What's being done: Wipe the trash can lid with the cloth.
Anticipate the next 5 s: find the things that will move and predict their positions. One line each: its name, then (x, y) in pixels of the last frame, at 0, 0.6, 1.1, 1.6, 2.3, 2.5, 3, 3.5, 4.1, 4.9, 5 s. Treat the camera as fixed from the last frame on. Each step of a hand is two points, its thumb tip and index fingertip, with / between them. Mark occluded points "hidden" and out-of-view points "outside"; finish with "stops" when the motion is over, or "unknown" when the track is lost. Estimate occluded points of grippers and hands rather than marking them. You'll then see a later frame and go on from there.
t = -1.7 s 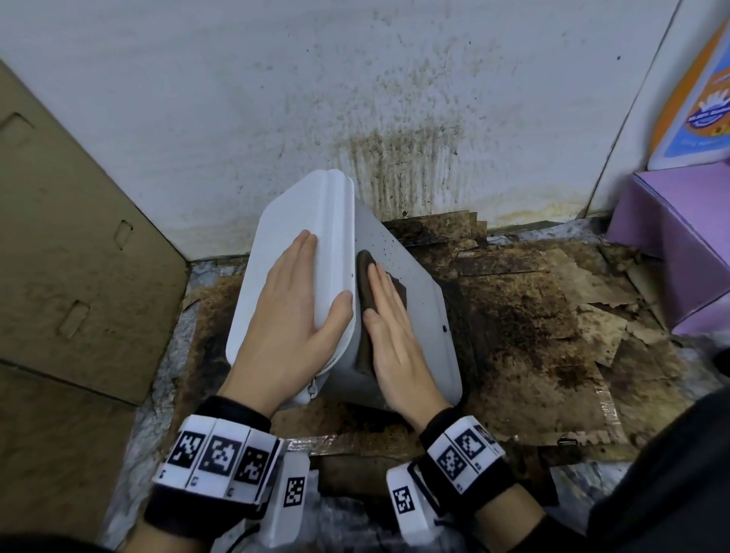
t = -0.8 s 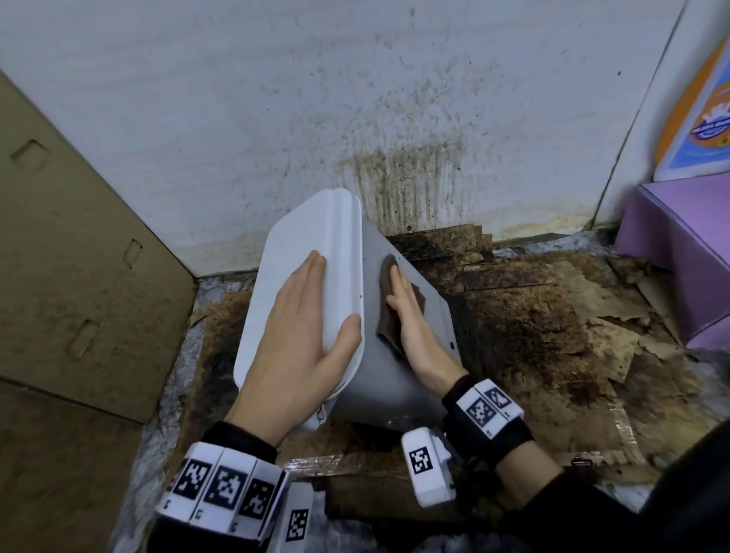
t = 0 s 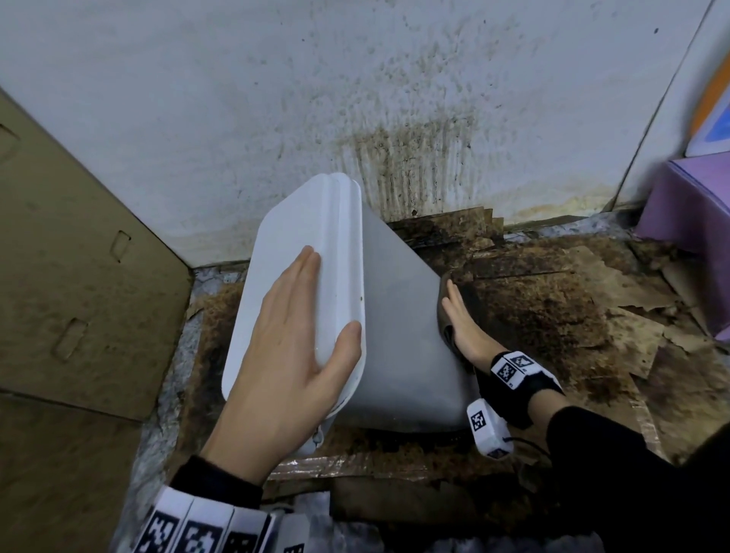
dark brown cloth: (447, 312) (381, 262) (443, 308) (446, 322) (392, 339) (377, 340) (451, 369) (368, 345) (442, 369) (446, 363) (453, 370)
left hand: (353, 325)/(316, 252) (345, 329)/(310, 254) (348, 326)/(313, 252) (356, 325)/(319, 250) (353, 327)/(316, 252) (347, 327)/(309, 254) (334, 325)/(301, 255) (345, 326)/(308, 253) (346, 323)/(311, 254) stops
right hand: (443, 304)/(447, 282) (375, 236)/(377, 210) (435, 290)/(441, 271) (446, 317)/(453, 294) (394, 339)/(391, 294) (383, 348)/(381, 298) (455, 367)/(457, 337) (374, 351)/(365, 295) (451, 370)/(444, 333) (451, 371)/(451, 337) (456, 373)/(459, 342)

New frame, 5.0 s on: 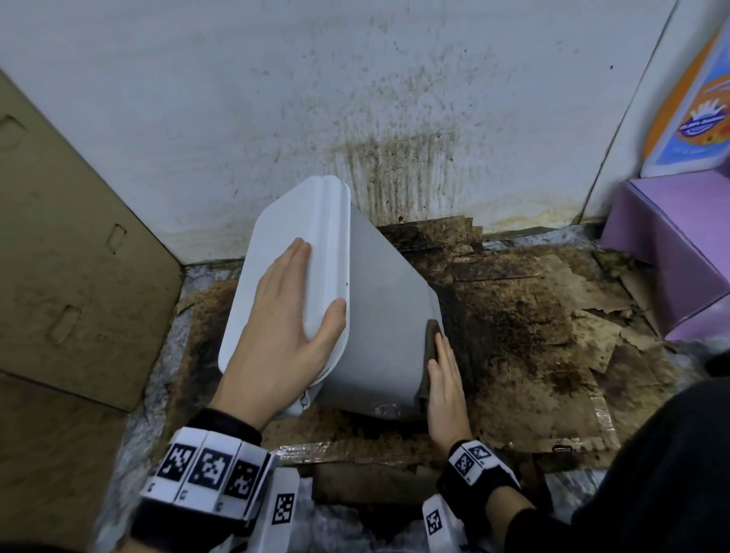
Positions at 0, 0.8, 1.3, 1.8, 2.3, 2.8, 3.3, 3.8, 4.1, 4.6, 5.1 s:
grey trash can with white lid: (333, 299) (331, 297) (319, 300) (321, 301) (320, 301) (322, 300) (323, 297) (326, 296) (330, 293) (338, 294) (409, 292)
dark brown cloth: (430, 358) (382, 306) (340, 261) (345, 256) (346, 258) (352, 233) (348, 284) (356, 212) (369, 270) (392, 286) (483, 264)
left hand: (338, 297)/(305, 240) (315, 292)/(307, 250) (306, 290)/(304, 250) (312, 290)/(309, 249) (308, 292)/(304, 249) (310, 290)/(307, 249) (314, 289)/(313, 243) (332, 285)/(325, 239) (339, 305)/(337, 287) (363, 300)/(361, 287) (330, 269)/(319, 238)

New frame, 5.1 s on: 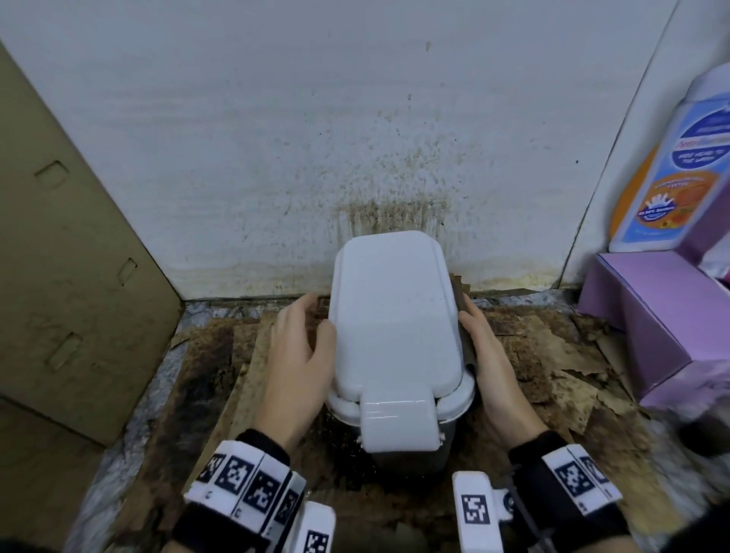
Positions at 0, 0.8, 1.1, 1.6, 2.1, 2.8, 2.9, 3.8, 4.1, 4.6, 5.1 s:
grey trash can with white lid: (397, 342) (394, 340) (384, 341) (381, 341) (382, 342) (383, 352) (383, 351) (386, 346) (383, 347) (377, 342) (312, 329)
dark brown cloth: (463, 322) (451, 357) (438, 346) (465, 266) (469, 266) (497, 322) (496, 318) (511, 313) (509, 328) (488, 315) (395, 306)
left hand: (329, 317)/(322, 289) (363, 324)/(347, 295) (353, 314)/(339, 297) (341, 341)/(312, 352) (331, 336)/(314, 339) (305, 304)/(289, 287) (294, 302)/(285, 293) (292, 306)/(251, 292) (292, 291)/(257, 277) (328, 273)/(313, 249) (382, 278)/(363, 241)
right hand: (459, 312)/(457, 288) (394, 357)/(466, 320) (385, 341)/(460, 311) (436, 247)/(465, 239) (439, 253)/(456, 236) (460, 302)/(517, 297) (467, 298)/(511, 293) (480, 298)/(496, 283) (488, 311)/(505, 298) (493, 307)/(495, 289) (402, 278)/(391, 256)

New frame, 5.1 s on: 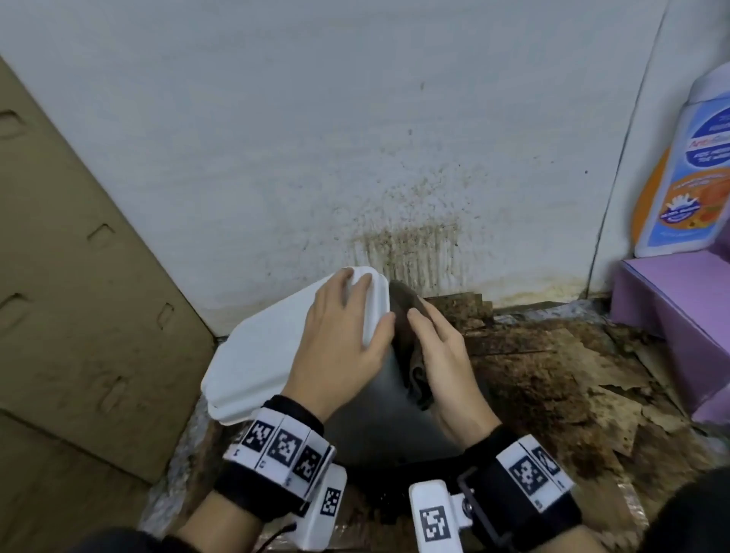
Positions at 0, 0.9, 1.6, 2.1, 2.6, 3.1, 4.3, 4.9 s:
grey trash can with white lid: (331, 365) (323, 360) (316, 364) (319, 367) (316, 363) stops
dark brown cloth: (408, 336) (390, 346) (354, 336) (418, 372) (356, 338) (396, 359) (399, 363) (349, 336)
left hand: (392, 313)/(373, 276) (326, 302)/(329, 277) (311, 306)/(315, 280) (322, 308)/(322, 279) (306, 304)/(308, 277) (298, 305)/(304, 277) (296, 305)/(300, 278) (307, 307)/(310, 279)
right hand: (412, 310)/(401, 289) (398, 346)/(398, 317) (364, 317)/(359, 291) (425, 371)/(424, 344) (358, 334)/(359, 299) (401, 352)/(401, 324) (407, 360)/(406, 331) (359, 333)/(357, 299)

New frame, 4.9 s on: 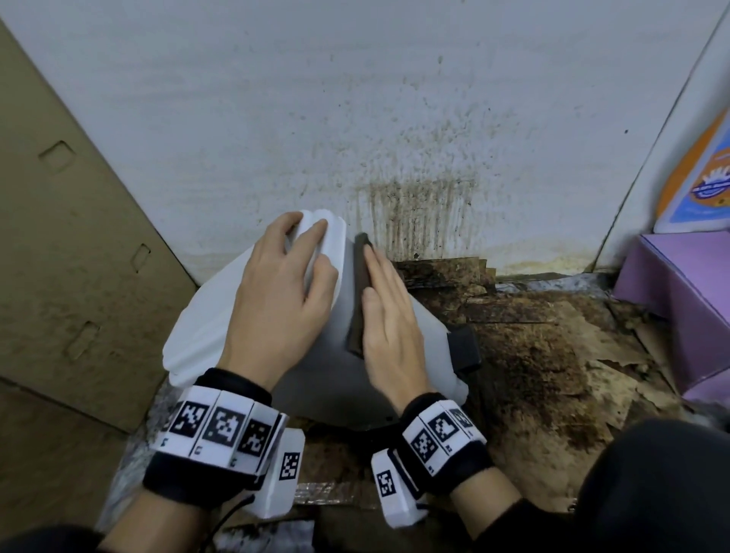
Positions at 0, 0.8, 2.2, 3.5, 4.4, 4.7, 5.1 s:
grey trash can with white lid: (317, 324) (320, 326) (319, 329) (379, 323) (418, 337) stops
dark brown cloth: (360, 294) (349, 280) (419, 341) (494, 251) (500, 291) (398, 297) (435, 291)
left hand: (319, 256)/(320, 223) (325, 258)/(325, 226) (326, 259)/(328, 226) (322, 262)/(315, 230) (364, 341)/(309, 260) (358, 354)/(308, 262) (361, 362)/(310, 261)
right hand: (374, 291)/(372, 252) (360, 265)/(354, 226) (421, 335)/(426, 307) (505, 249)/(490, 213) (468, 288)/(460, 265) (350, 299)/(366, 262) (393, 296)/(401, 258)

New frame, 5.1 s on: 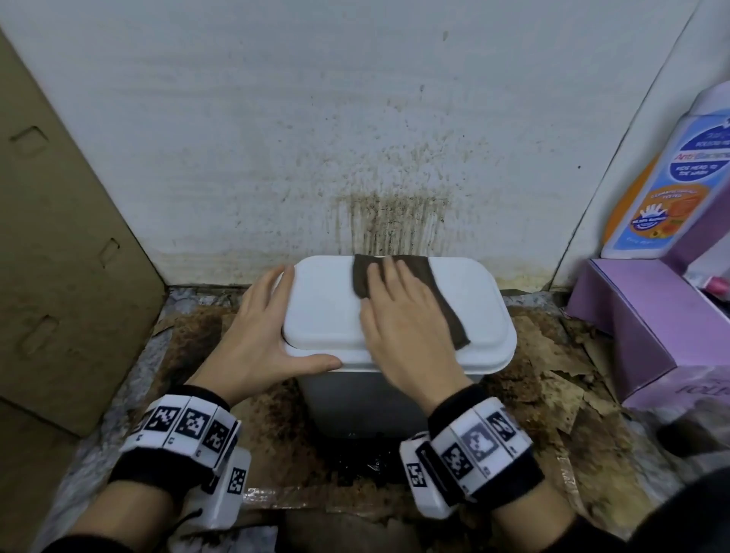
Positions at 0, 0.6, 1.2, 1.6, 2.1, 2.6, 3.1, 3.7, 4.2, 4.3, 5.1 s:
dark brown cloth: (408, 296) (443, 300) (467, 299) (465, 300) (385, 288) (443, 278) (351, 274) (444, 297) (348, 304) (360, 307) (347, 303)
right hand: (370, 299)/(379, 265) (394, 295)/(408, 259) (433, 291)/(438, 257) (420, 293)/(430, 260) (353, 297)/(354, 266) (435, 265)/(428, 251) (318, 277)/(319, 247) (397, 298)/(401, 263) (336, 342)/(335, 281) (363, 348)/(352, 285) (322, 348)/(336, 289)

